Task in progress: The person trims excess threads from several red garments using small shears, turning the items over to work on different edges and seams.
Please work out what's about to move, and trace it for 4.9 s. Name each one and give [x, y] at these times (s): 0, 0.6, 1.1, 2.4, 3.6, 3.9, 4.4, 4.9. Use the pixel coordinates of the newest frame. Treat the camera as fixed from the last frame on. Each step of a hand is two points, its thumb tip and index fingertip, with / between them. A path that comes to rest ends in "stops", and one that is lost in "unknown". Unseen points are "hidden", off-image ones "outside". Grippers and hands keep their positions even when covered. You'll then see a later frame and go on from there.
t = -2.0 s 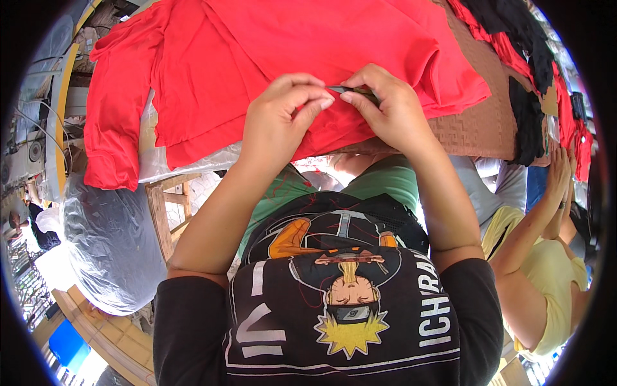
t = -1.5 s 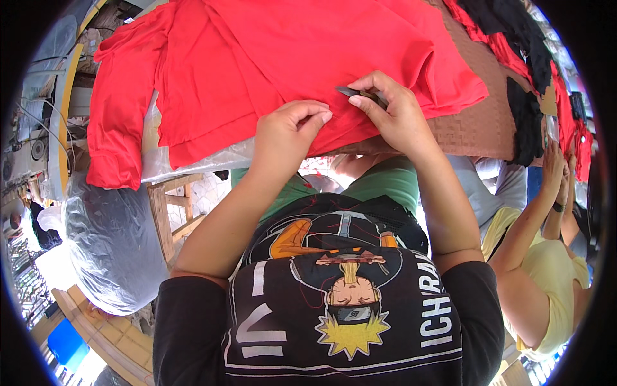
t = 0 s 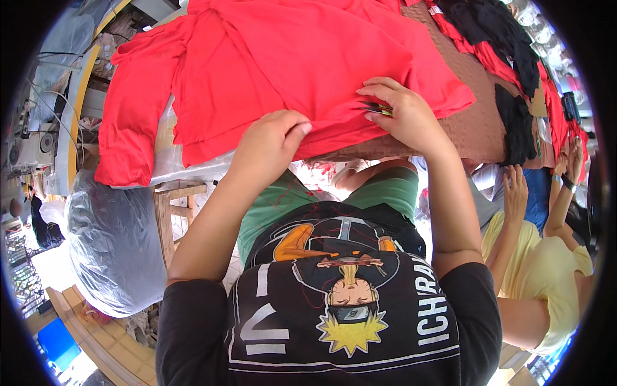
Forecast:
small thread snips: [379, 109] [395, 88] [383, 89] [357, 111] [356, 121] [370, 115] [415, 82] [462, 86]
red shirt with small logo: [294, 66] [294, 64] [296, 67] [295, 72] [298, 71] [302, 69] [302, 69] [324, 49]
left hand: [306, 126]/[301, 121] [323, 98]/[316, 96] [311, 120]/[324, 127] [329, 132]/[321, 121] [321, 125]/[321, 123] [291, 203]/[292, 190] [247, 384]/[280, 374] [193, 58]/[188, 41]
right hand: [369, 109]/[368, 95] [370, 89]/[382, 88] [363, 89]/[377, 79] [347, 115]/[345, 102] [345, 129]/[348, 119] [357, 118]/[359, 108] [397, 82]/[400, 71] [447, 82]/[454, 73]

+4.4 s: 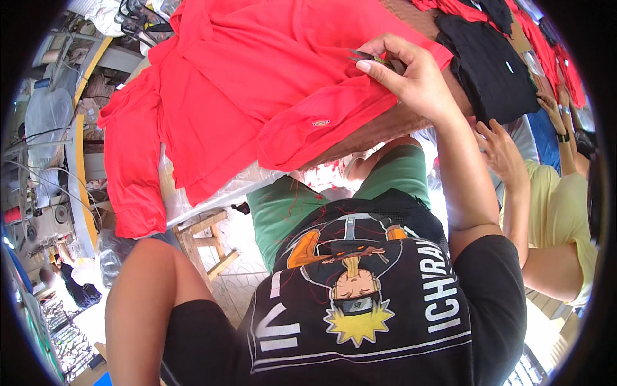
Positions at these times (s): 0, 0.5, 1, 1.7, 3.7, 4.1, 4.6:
small thread snips: [378, 61] [428, 48] outside outside [380, 93] stops
red shirt with small logo: [265, 82] [276, 61] [216, 53] [219, 78] [257, 90] stops
left hand: outside/[296, 381] [160, 116]/[150, 101] [184, 126]/[168, 117] [157, 184]/[160, 171] [354, 85]/[341, 92] stops
right hand: [359, 68]/[360, 55] [411, 49]/[416, 37] outside outside [371, 101]/[375, 92] [370, 102]/[373, 93] [364, 102]/[365, 93]

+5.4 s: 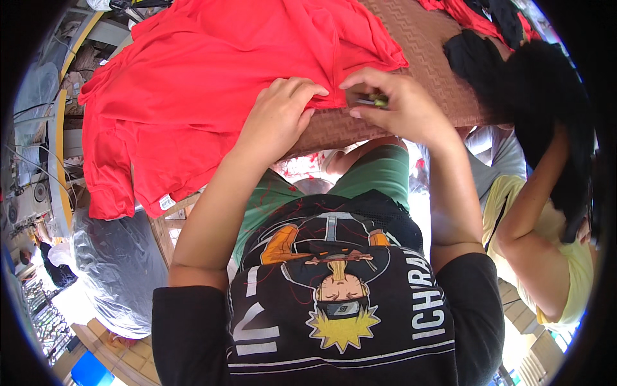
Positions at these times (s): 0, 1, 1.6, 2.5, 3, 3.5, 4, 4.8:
small thread snips: [372, 99] [351, 99] [399, 75] [384, 74] [390, 82] [378, 82] [357, 84] [357, 94]
left hand: [312, 105]/[315, 95] [293, 66]/[306, 86] [278, 180]/[282, 163] [331, 110]/[331, 106] [329, 164]/[328, 157] [318, 86]/[321, 78] [316, 87]/[316, 74] [321, 82]/[315, 78]
right hand: [354, 109]/[348, 86] [344, 107]/[345, 92] [388, 84]/[392, 62] [377, 83]/[379, 63] [381, 91]/[383, 71] [364, 93]/[370, 65] [328, 88]/[328, 79] [348, 100]/[355, 85]

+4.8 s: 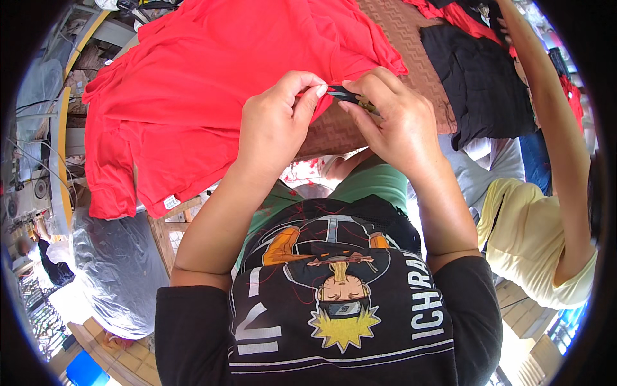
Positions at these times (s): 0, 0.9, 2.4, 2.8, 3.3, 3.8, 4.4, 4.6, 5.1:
small thread snips: [357, 99] [408, 92] [375, 81] [353, 94] [344, 93] [343, 87] [366, 95] [372, 97] [361, 100]
left hand: [322, 88]/[316, 84] [340, 113]/[366, 102] [331, 110]/[331, 84] [309, 95]/[313, 73] [309, 96]/[310, 73] [308, 99]/[310, 75] [329, 112]/[322, 90] [319, 99]/[315, 92] [316, 101]/[319, 96]
right hand: [348, 106]/[355, 91] [403, 102]/[405, 81] [345, 76]/[340, 83] [340, 100]/[344, 79] [330, 99]/[336, 84] [334, 94]/[338, 81] [332, 96]/[333, 83] [338, 98]/[344, 87] [355, 110]/[353, 86]

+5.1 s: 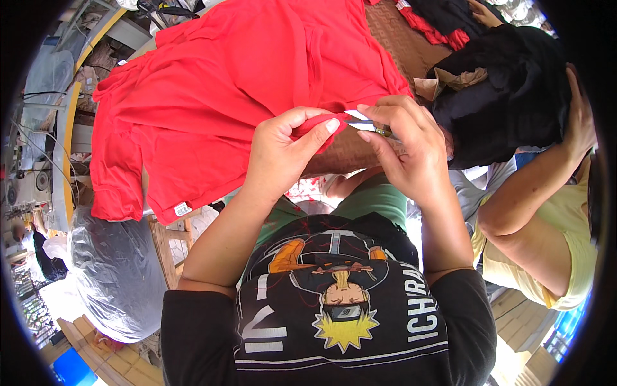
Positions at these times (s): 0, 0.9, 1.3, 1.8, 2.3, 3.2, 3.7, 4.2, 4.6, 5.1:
small thread snips: [374, 126] [387, 113] [366, 104] [370, 75] [439, 65] [405, 125] [385, 142] [431, 152] [401, 127] [379, 142]
red shirt with small logo: [246, 89] [243, 86] [244, 80] [248, 84] [251, 76] [251, 76] [254, 73] [247, 76] stops
left hand: [332, 124]/[334, 119] [329, 159]/[329, 154] [328, 42]/[320, 28] outside [358, 207]/[364, 202] [341, 97]/[339, 89] [351, 103]/[350, 88] [327, 152]/[335, 126] [338, 126]/[334, 107] [336, 117]/[335, 104]
right hand: [367, 135]/[367, 113] [378, 123]/[380, 100] [355, 111]/[360, 91] [331, 72]/[344, 60] [422, 53]/[416, 35] [366, 127]/[370, 97] [369, 134]/[365, 122] [418, 165]/[417, 148] [368, 127]/[366, 110] [356, 137]/[358, 119]

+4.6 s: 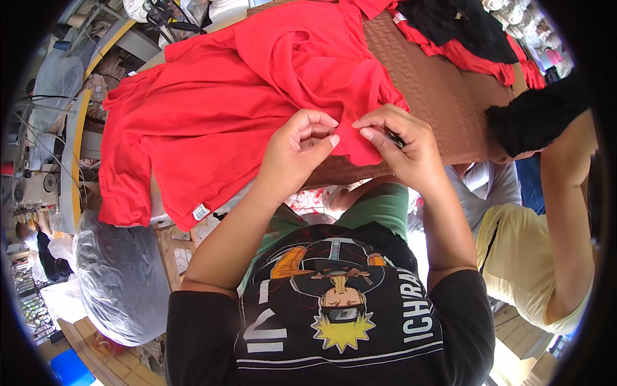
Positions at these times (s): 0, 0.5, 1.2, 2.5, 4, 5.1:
small thread snips: [394, 138] [374, 153] [384, 136] [363, 152] [467, 104] [353, 128]
red shirt with small logo: [251, 93] [251, 93] [251, 96] [256, 91] [261, 106] [276, 108]
left hand: [336, 139]/[332, 121] [333, 130]/[332, 118] [340, 143]/[340, 132] [338, 137]/[337, 133] [234, 179]/[225, 177] [310, 157]/[319, 140]
right hand: [363, 139]/[361, 123] [352, 149]/[353, 132] [372, 144]/[376, 126] [357, 160]/[366, 155] [469, 109]/[463, 89] [345, 134]/[347, 125]

